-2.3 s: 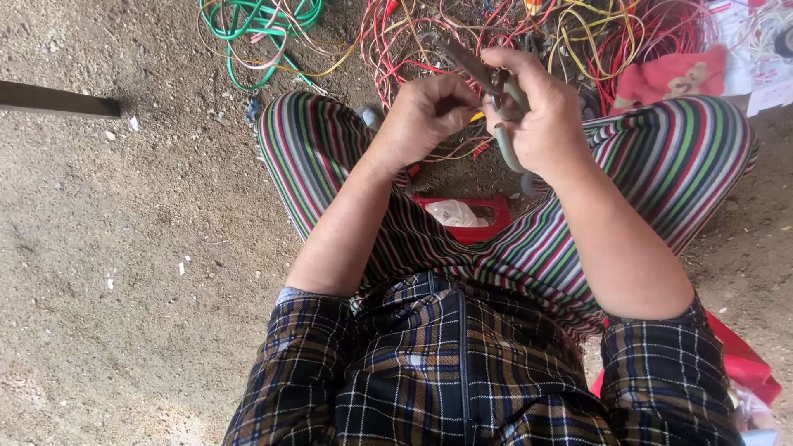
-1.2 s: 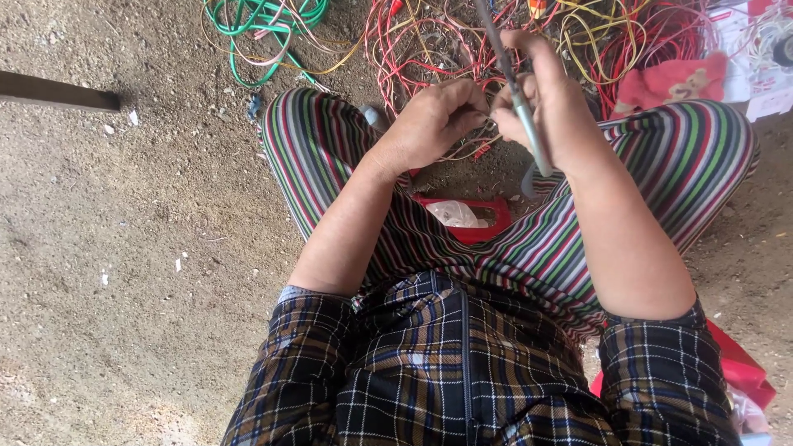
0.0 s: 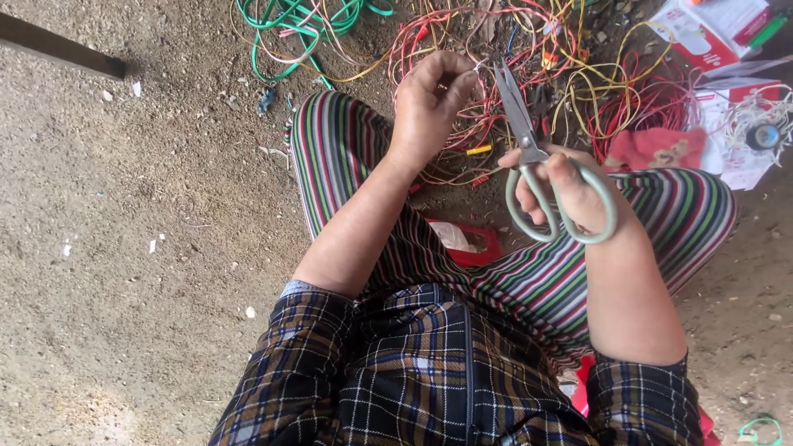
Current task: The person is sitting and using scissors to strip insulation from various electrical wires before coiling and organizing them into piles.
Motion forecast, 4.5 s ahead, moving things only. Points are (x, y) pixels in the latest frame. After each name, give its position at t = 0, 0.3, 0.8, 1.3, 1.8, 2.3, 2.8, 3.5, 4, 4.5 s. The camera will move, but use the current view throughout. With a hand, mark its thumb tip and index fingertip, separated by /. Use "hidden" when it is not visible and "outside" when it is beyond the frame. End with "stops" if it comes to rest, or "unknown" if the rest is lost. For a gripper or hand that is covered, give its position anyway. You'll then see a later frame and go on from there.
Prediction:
scissors with gray-green handles: (528, 144) (524, 144) (521, 150) (520, 154) (520, 146) (524, 139) (525, 150) (543, 137) (524, 129) (530, 126)
left hand: (471, 77)/(469, 81) (472, 82)/(465, 85) (468, 81)/(467, 78) (470, 78)/(466, 81) (466, 77)/(464, 80) (464, 82)/(461, 79) (470, 80)/(465, 79) (466, 81)/(468, 78) (468, 84)/(466, 78) (472, 92)/(457, 37)
right hand: (556, 159)/(504, 167) (540, 164)/(500, 167) (520, 166)/(502, 167) (492, 175)/(528, 156) (486, 175)/(532, 135) (491, 171)/(535, 132) (503, 168)/(511, 141) (517, 155)/(531, 118) (496, 183)/(533, 107) (506, 160)/(546, 104)

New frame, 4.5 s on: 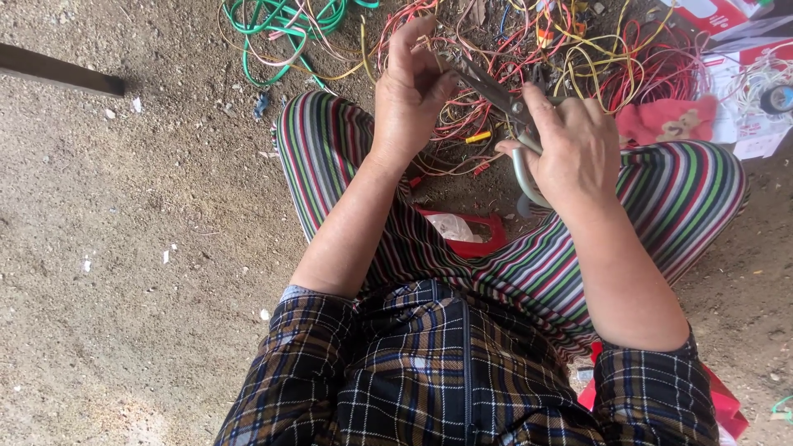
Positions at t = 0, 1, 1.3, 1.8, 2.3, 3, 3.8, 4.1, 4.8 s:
scissors with gray-green handles: (517, 109) (523, 109) (521, 113) (521, 111) (565, 91) (557, 87) (625, 64) (558, 80) (545, 108)
thin yellowish wire: (446, 62) (452, 69) (448, 71) (453, 75) (477, 99) (509, 130) (525, 127) (511, 118) (512, 111)
left hand: (452, 80)/(428, 24) (449, 86)/(427, 11) (446, 90)/(430, 18) (442, 86)/(436, 25) (470, 97)/(447, 32) (504, 140)/(511, 53) (493, 153)/(519, 84) (492, 138)/(507, 65) (515, 134)/(521, 106)
right hand: (495, 147)/(531, 85) (513, 143)/(535, 84) (507, 149)/(530, 84) (511, 144)/(534, 95) (520, 118)/(547, 69) (515, 122)/(539, 72) (579, 74)/(611, 39) (519, 120)/(543, 56) (517, 109)/(539, 71)

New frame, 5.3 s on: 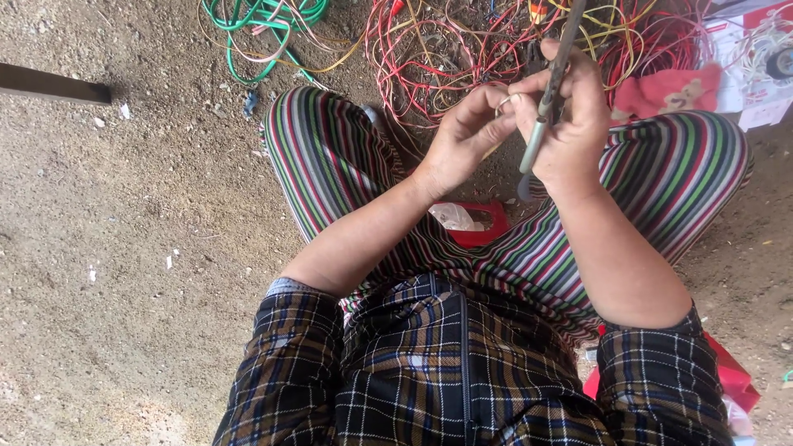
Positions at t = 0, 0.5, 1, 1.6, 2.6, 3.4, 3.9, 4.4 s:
scissors with gray-green handles: (551, 87) (546, 88) (546, 72) (494, 95) (497, 118) (498, 120) (497, 111) (530, 80)
thin yellowish wire: (504, 103) (501, 98) (500, 90) (435, 61) (447, 66) (446, 63) (454, 73) (469, 84)
left hand: (513, 120)/(515, 114) (490, 97)/(492, 110) (484, 102)/(490, 102) (437, 68)/(449, 61) (432, 69)/(449, 79) (442, 69)/(444, 82) (453, 79)/(456, 87) (461, 93)/(474, 102)
right hand: (515, 92)/(545, 52) (509, 96)/(533, 55) (510, 95)/(532, 49) (473, 161)/(503, 66) (491, 151)/(485, 118) (487, 151)/(488, 105) (483, 145)/(493, 91) (519, 123)/(507, 81)

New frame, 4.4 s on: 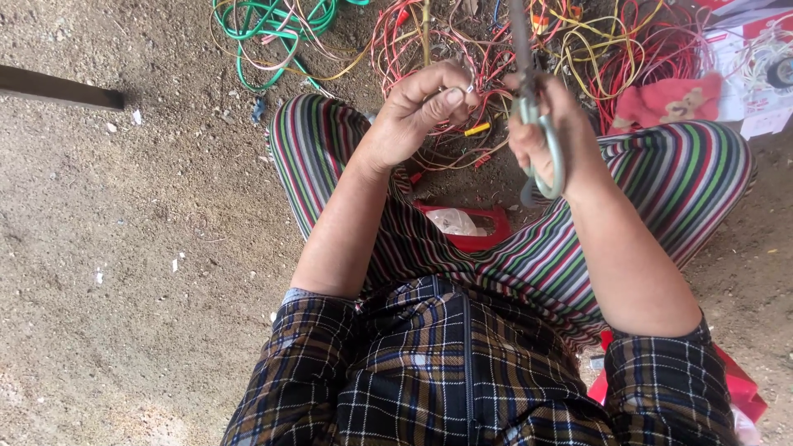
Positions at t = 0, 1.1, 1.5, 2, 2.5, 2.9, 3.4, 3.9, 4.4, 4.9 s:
scissors with gray-green handles: (528, 84) (543, 77) (560, 61) (526, 92) (486, 86) (487, 90) (487, 98) (486, 109) (494, 123) (485, 100)
thin yellowish wire: (468, 87) (512, 93) (513, 109) (464, 69) (433, 69) (432, 66) (431, 63) (424, 61) (440, 59) (431, 67)
left hand: (460, 95)/(473, 104) (492, 117)/(502, 96) (503, 124)/(511, 120) (458, 78)/(465, 79) (434, 72)/(443, 70) (434, 71)/(440, 79) (436, 79)/(449, 82) (431, 81)/(449, 84) (441, 77)/(447, 92) (436, 79)/(440, 95)
right hand: (518, 125)/(506, 85) (511, 111)/(531, 62) (520, 100)/(536, 58) (471, 159)/(536, 55) (454, 142)/(497, 59) (461, 147)/(497, 58) (464, 132)/(496, 66) (472, 150)/(486, 86) (473, 173)/(497, 75) (455, 160)/(489, 72)

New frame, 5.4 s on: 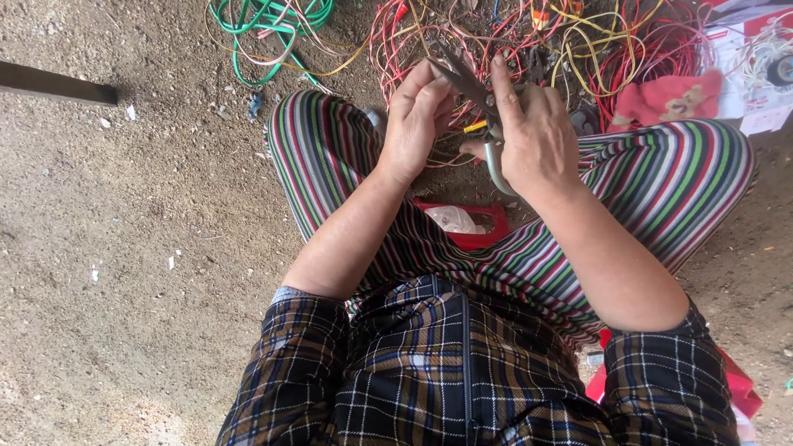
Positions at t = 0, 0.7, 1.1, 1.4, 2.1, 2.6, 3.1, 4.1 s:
scissors with gray-green handles: (489, 103) (489, 119) (496, 134) (493, 113) (492, 124) (495, 134) (503, 115) (494, 98)
thin yellowish wire: (434, 64) (427, 57) (439, 60) (443, 56) (437, 62) (443, 64) (462, 73) (447, 71)
left hand: (447, 78)/(454, 89) (439, 82)/(449, 92) (435, 84)/(444, 100) (452, 74)/(456, 89) (453, 84)/(452, 105) (450, 90)/(452, 109) (459, 88)/(461, 108) (455, 78)/(478, 78)
right hand: (457, 149)/(500, 61) (473, 147)/(483, 90) (479, 154)/(481, 126) (463, 164)/(502, 68) (469, 147)/(481, 100) (477, 150)/(480, 133) (509, 100)/(483, 108) (464, 169)/(502, 66)

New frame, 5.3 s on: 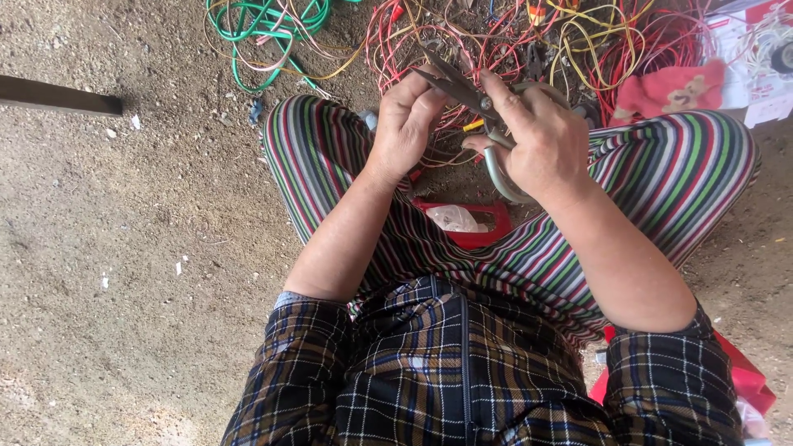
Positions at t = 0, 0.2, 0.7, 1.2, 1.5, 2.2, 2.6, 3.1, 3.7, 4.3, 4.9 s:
scissors with gray-green handles: (486, 105) (483, 105) (478, 120) (539, 91) (521, 109) (575, 73) (567, 80) (561, 100) (546, 69) (499, 88) (503, 101)
thin yellowish wire: (434, 72) (432, 71) (438, 59) (468, 89) (489, 106) (491, 117) (487, 133) (498, 128) (500, 107) (432, 68) (434, 66)
left hand: (443, 85)/(462, 88) (440, 83)/(458, 86) (438, 76)/(440, 90) (457, 90)/(461, 103) (481, 117)/(488, 112) (459, 76)/(502, 120) (485, 103)/(520, 129) (498, 131)/(507, 130) (488, 122)/(503, 120) (443, 79)/(450, 72) (432, 80)/(446, 90)
right hand: (459, 144)/(487, 76) (462, 148)/(484, 78) (477, 142)/(457, 122) (492, 116)/(519, 74) (493, 113)/(507, 79) (527, 87)/(549, 61) (518, 95)/(540, 74) (513, 109)/(533, 87) (507, 101)/(513, 77) (485, 149)/(507, 62) (485, 143)/(501, 78)

